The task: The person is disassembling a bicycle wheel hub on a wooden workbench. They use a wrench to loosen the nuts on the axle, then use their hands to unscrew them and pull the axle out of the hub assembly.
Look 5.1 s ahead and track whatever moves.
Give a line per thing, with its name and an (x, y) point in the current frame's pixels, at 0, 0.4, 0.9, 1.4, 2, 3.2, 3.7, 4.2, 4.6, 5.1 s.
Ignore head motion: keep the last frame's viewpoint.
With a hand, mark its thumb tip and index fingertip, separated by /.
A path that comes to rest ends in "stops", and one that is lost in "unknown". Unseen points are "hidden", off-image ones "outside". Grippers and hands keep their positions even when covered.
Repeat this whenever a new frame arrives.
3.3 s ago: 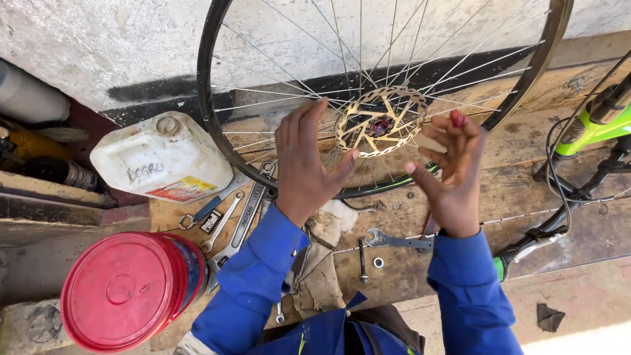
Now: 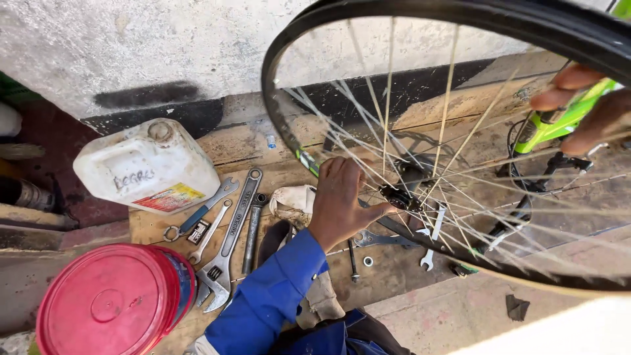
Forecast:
bicycle wheel with disc rotor: (409, 182) (386, 149) (373, 116) (369, 118) (370, 118) (371, 119) (371, 118) (370, 119) stops
left hand: (395, 205)/(360, 180) (378, 178)/(357, 171) (370, 154)/(349, 152) (368, 151)/(349, 150) (359, 158)/(346, 150) (358, 159)/(347, 153) (357, 158)/(347, 152) (356, 159)/(343, 152) stops
right hand: outside/(556, 59) (597, 113)/(582, 100) (384, 205)/(402, 150) (380, 178)/(388, 132) (361, 182)/(367, 149) (401, 175)/(403, 127) (400, 157)/(376, 128) (403, 150)/(382, 133) (402, 164)/(372, 143) (438, 119)/(380, 129)

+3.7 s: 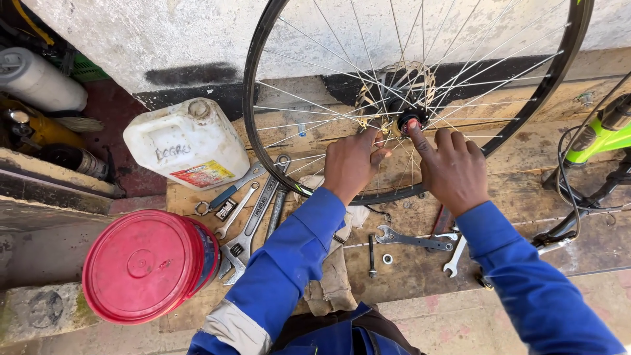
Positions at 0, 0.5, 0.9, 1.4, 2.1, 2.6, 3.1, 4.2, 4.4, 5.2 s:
left hand: (385, 151)/(376, 144) (385, 152)/(372, 144) (385, 153)/(372, 142) (385, 154)/(371, 141) (385, 151)/(371, 144) (382, 153)/(371, 144) (381, 151)/(372, 143) (383, 151)/(373, 128) (384, 152)/(373, 127) (386, 152)/(371, 139)
right hand: (432, 153)/(409, 121) (436, 146)/(414, 127) (433, 160)/(403, 137) (477, 115)/(412, 123) (415, 154)/(406, 127) (402, 172)/(403, 132) (391, 167)/(407, 133) (410, 170)/(440, 119) (412, 171)/(418, 127) (439, 158)/(417, 135)

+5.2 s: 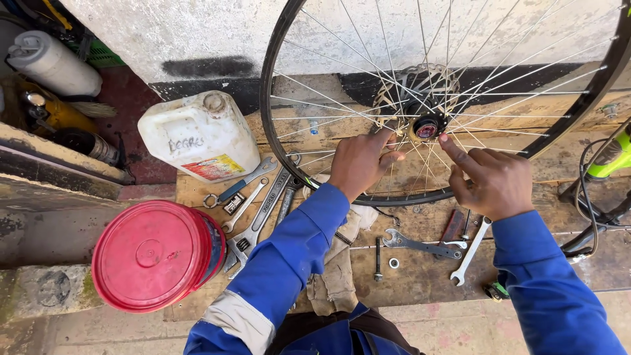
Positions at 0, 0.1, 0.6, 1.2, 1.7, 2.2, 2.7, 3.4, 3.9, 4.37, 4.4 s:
left hand: (404, 155)/(390, 141) (404, 156)/(389, 141) (403, 155)/(387, 138) (399, 152)/(390, 143) (397, 152)/(392, 138) (397, 154)/(387, 146) (397, 154)/(387, 145) (390, 154)/(389, 140) (398, 152)/(390, 146) stops
right hand: (460, 165)/(439, 140) (451, 177)/(435, 150) (444, 158)/(420, 132) (441, 195)/(430, 154) (416, 180)/(423, 134) (410, 180)/(433, 135) (402, 177)/(437, 128) (404, 179)/(419, 128) (414, 179)/(425, 130) (422, 203)/(441, 150) (421, 200)/(440, 147)

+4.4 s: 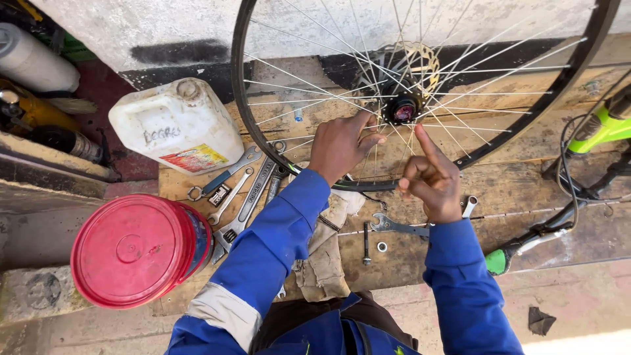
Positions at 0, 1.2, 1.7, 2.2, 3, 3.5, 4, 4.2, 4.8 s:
stained beige rag: (343, 207) (343, 207) (343, 207) (326, 207) (345, 250) (378, 252) (334, 234) (343, 246) (340, 224)
left hand: (378, 137)/(369, 130) (360, 156)/(356, 125) (299, 210)/(290, 202) (315, 213)/(305, 220) (332, 207)/(342, 228) (329, 204)/(338, 219) (321, 203)/(345, 209) (333, 203)/(342, 226) (331, 194)/(353, 200)
right hand: (402, 183)/(419, 127) (402, 239)/(418, 189) (360, 267)/(362, 233) (368, 260)/(372, 222) (335, 291)/(345, 295) (331, 287)/(343, 284) (342, 278)/(341, 225) (329, 280)/(335, 267) (336, 234)/(339, 210)

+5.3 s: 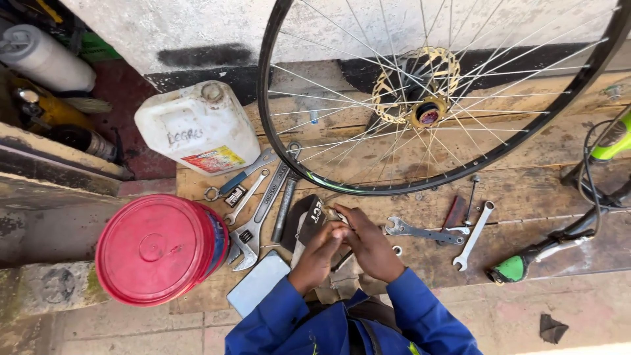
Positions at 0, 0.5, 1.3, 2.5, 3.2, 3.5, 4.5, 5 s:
stained beige rag: (338, 219) (341, 210) (366, 210) (357, 219) (378, 228) (378, 228) (323, 209) (417, 228)
beige cloth with black lettered band: (306, 232) (306, 232) (306, 232) (306, 232) (306, 232) (306, 232) (306, 242) (315, 242)
smartphone: (258, 284) (273, 266) (318, 242) hidden hidden hidden hidden hidden
left hand: (340, 233)/(352, 227) (278, 294)/(262, 256) (339, 273)/(309, 231) (360, 214)/(361, 201) (427, 167)/(427, 133) (418, 172)/(401, 138) (298, 220)/(294, 204) (314, 235)/(318, 209)
right hand: (346, 226)/(334, 207) (328, 227)/(337, 194) (340, 284)/(335, 219) unknown

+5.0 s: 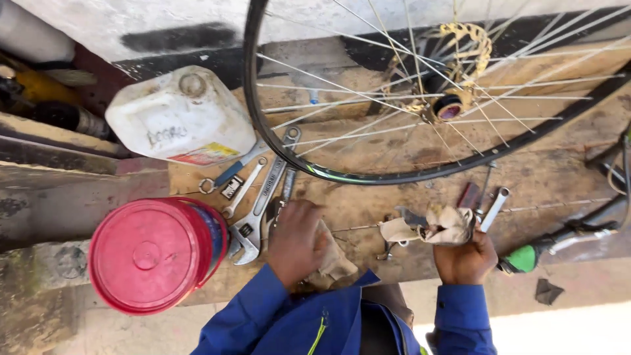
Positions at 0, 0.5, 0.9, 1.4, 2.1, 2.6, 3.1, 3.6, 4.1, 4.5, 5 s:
stained beige rag: (434, 226) (459, 238) (462, 250) (444, 260) (447, 277) (452, 265) (462, 263) (453, 263) (434, 270) (423, 270) (423, 260)
beige cloth with black lettered band: (327, 258) (293, 258) stops
dark metal axle: (391, 238) (391, 238) (376, 220) (400, 234) (426, 259) (404, 252) (394, 245) (413, 270) (408, 263) (404, 257) (405, 256)
left hand: (324, 237)/(327, 210) (396, 259)/(374, 258) (373, 243)/(362, 237) (383, 248)/(368, 232) (395, 261)/(385, 258) (376, 260)/(363, 253) (373, 256)/(356, 246) (389, 273)/(378, 268) (388, 272)/(372, 270) (394, 273)/(379, 271) (389, 262)/(382, 273)
right hand: (467, 239)/(468, 222) (495, 235)/(477, 233) (491, 233)/(469, 228) (472, 270)/(448, 230) (457, 278)/(435, 268) (461, 288)/(447, 268) (505, 271)/(484, 247) (490, 263)/(472, 234) (478, 248)/(448, 244) (430, 263)/(418, 254) (438, 269)/(434, 259)

